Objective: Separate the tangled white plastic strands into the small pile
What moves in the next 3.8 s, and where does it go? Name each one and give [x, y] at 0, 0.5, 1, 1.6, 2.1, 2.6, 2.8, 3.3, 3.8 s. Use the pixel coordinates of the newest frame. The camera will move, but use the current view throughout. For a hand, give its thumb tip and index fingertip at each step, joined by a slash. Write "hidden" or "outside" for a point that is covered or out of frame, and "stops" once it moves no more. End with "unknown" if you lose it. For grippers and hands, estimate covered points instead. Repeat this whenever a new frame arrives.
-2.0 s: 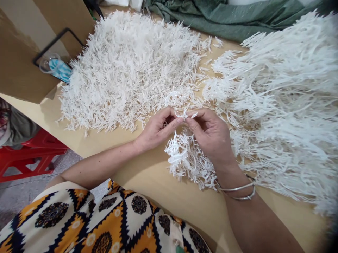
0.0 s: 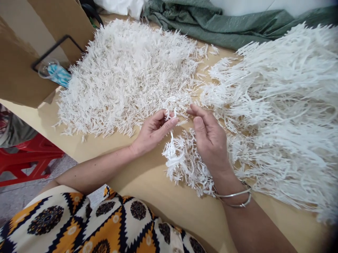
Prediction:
tangled bunch of white plastic strands: [185, 159] [185, 159] [181, 163] [183, 160] [183, 158] [179, 157] [177, 156] [183, 156] [184, 155]
left hand: [180, 121]/[175, 124] [181, 124]/[177, 127] [176, 118]/[169, 121] [186, 133]/[178, 125] [184, 133]/[182, 129] [183, 133]/[178, 133] [183, 137]/[179, 136] [185, 130]/[176, 135] [184, 130]/[176, 136]
right hand: [193, 119]/[187, 112] [198, 117]/[196, 113] [171, 136]/[173, 137] [181, 125]/[190, 121] [185, 126]/[190, 123] [185, 123]/[192, 123] [188, 120]/[196, 120] [191, 118]/[187, 116] [198, 114]/[198, 111]

